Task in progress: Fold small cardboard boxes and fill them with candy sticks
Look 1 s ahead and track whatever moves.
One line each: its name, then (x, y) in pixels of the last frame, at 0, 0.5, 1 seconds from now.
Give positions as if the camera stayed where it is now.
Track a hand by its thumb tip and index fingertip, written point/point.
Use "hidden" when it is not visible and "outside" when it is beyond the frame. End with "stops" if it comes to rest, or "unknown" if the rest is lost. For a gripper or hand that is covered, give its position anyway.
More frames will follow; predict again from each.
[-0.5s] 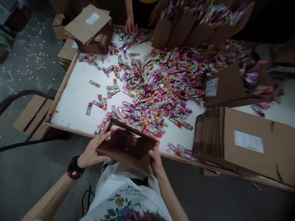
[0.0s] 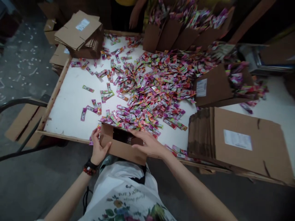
small brown cardboard box: (123, 145) (123, 139) (120, 143)
left hand: (109, 143)/(100, 131) (118, 155)/(128, 132) (108, 151)/(124, 136)
right hand: (133, 146)/(129, 133) (130, 159)/(128, 137) (132, 135)/(128, 132)

